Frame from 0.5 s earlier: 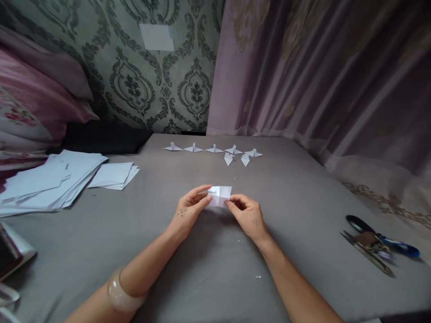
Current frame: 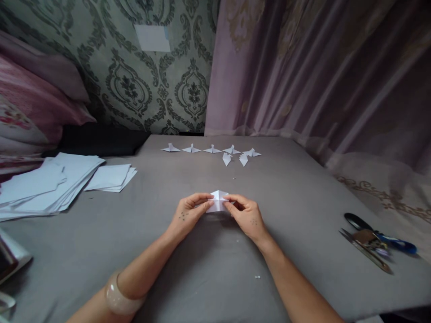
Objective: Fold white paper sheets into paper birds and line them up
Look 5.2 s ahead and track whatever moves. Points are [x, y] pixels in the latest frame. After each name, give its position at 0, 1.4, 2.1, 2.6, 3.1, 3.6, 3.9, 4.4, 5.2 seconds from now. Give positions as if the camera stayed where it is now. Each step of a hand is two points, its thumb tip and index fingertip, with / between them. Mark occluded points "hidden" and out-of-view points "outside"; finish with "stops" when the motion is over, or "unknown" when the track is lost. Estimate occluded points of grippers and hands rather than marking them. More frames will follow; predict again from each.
white folded paper bird: [218, 201] [218, 208] [221, 214] [222, 206] [220, 204] [222, 212] [217, 206] [214, 205] [212, 208]
left hand: [215, 202]/[214, 199] [219, 204]/[212, 207] [222, 210]/[217, 210] [221, 209]/[217, 207] [223, 209]/[224, 210] [221, 208]/[226, 217] [216, 203]/[218, 213] [209, 203]/[211, 205] [209, 208]/[210, 207]
right hand: [225, 203]/[222, 199] [221, 207]/[222, 206] [223, 207]/[223, 201] [224, 207]/[225, 199] [222, 207]/[224, 199] [227, 200]/[223, 210] [222, 204]/[220, 209] [222, 205]/[216, 206] [218, 210]/[215, 208]

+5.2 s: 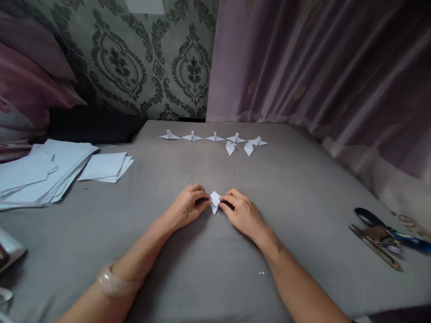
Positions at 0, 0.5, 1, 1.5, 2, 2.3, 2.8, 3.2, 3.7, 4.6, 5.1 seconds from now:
left hand: [211, 202]/[213, 200] [209, 196]/[210, 199] [210, 195]/[209, 200] [210, 195]/[209, 197] [204, 201]/[216, 201] [195, 194]/[204, 192] [208, 196]/[210, 197] stops
right hand: [221, 204]/[217, 201] [221, 197]/[219, 199] [220, 195]/[221, 200] [219, 195]/[220, 197] [227, 197]/[217, 196] [225, 205]/[213, 204] [226, 198]/[219, 192] [222, 199]/[218, 201] [221, 200]/[217, 201] [220, 197]/[222, 204] [221, 197]/[222, 199]

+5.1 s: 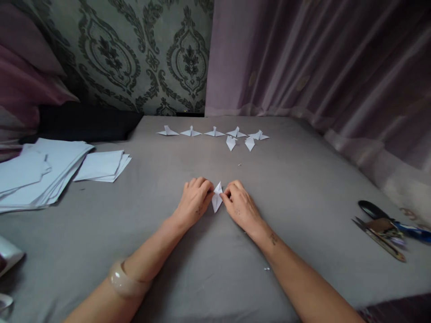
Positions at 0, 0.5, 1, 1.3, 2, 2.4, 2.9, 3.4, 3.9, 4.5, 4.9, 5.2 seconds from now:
white folded paper bird: [218, 197] [218, 195] [217, 197] [217, 199] [216, 198] [219, 186] [219, 183] [225, 188] [216, 198] stops
left hand: [213, 192]/[213, 193] [211, 206]/[215, 204] [210, 202]/[211, 206] [200, 198]/[209, 197] [216, 199]/[211, 197] [219, 189]/[215, 181] [220, 189]/[218, 183] [219, 189]/[217, 187] [203, 186]/[209, 182] [213, 198]/[214, 198] [213, 193]/[213, 197] [212, 194]/[212, 195]
right hand: [223, 194]/[224, 196] [228, 203]/[217, 195] [233, 207]/[223, 204] [230, 205]/[223, 206] [232, 205]/[220, 199] [228, 192]/[223, 188] [221, 188]/[218, 185] [222, 192]/[219, 188] [226, 203]/[218, 202] [225, 201]/[220, 199] [226, 194]/[223, 197] [223, 194]/[223, 197]

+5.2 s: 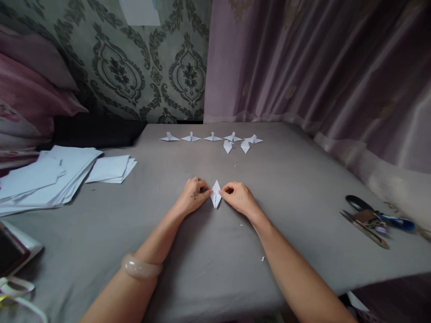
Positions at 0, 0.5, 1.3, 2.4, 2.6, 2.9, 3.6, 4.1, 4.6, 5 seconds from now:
white folded paper bird: [216, 195] [215, 194] [217, 195] [216, 195] [217, 193] [217, 194] [225, 183] [226, 187] [229, 187] [225, 192]
left hand: [211, 191]/[211, 193] [206, 187]/[213, 187] [209, 201]/[219, 201] [207, 202]/[212, 207] [209, 195]/[211, 194] [213, 194]/[211, 194] [219, 193]/[220, 190] [220, 189]/[222, 187] [223, 194]/[225, 192] [225, 194]/[223, 195]
right hand: [221, 192]/[221, 194] [220, 192]/[221, 194] [226, 196]/[215, 190] [230, 204]/[219, 199] [228, 198]/[222, 196] [226, 196]/[222, 193] [227, 188]/[226, 186] [232, 186]/[229, 186] [234, 187]/[229, 188] [228, 193]/[227, 193]

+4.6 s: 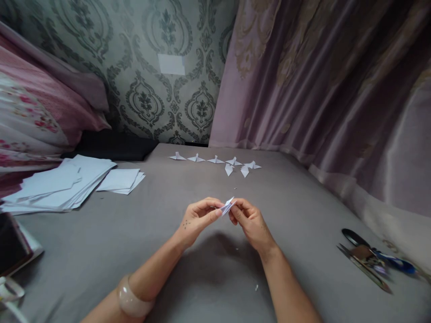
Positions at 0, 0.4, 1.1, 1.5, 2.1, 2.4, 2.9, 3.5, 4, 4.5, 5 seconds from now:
white folded paper bird: [228, 206] [224, 210] [220, 210] [219, 205] [222, 216] [221, 217] [223, 212] [227, 208] [227, 207] [226, 210] [223, 216]
right hand: [232, 206]/[228, 207] [227, 211]/[226, 212] [223, 211]/[222, 206] [218, 214]/[218, 215] [226, 207]/[223, 207] [228, 206]/[226, 209] [224, 212]/[223, 210] [227, 209]/[224, 207] [228, 209]/[225, 209] [230, 208]/[227, 211] [232, 205]/[227, 207]

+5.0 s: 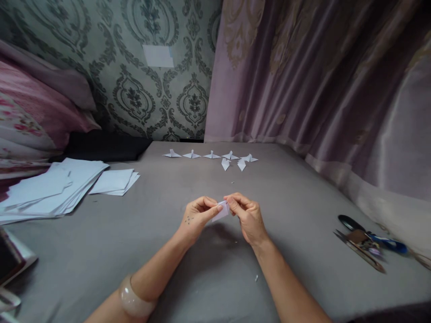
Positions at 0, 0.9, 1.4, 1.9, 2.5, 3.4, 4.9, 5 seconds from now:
white folded paper bird: [220, 211] [201, 196] [201, 195] [199, 196] [200, 199] [214, 222] [208, 202] [208, 201]
left hand: [221, 207]/[216, 212] [202, 192]/[201, 192] [202, 192]/[198, 191] [200, 195]/[196, 194] [204, 198]/[200, 196] [216, 217]/[216, 214] [201, 205]/[207, 202] [201, 204]/[206, 202]
right hand: [228, 199]/[224, 202] [235, 185]/[232, 180] [235, 231]/[234, 231] [251, 263]/[250, 269] outside [208, 209]/[210, 208] [218, 204]/[210, 202] [216, 204]/[211, 202]

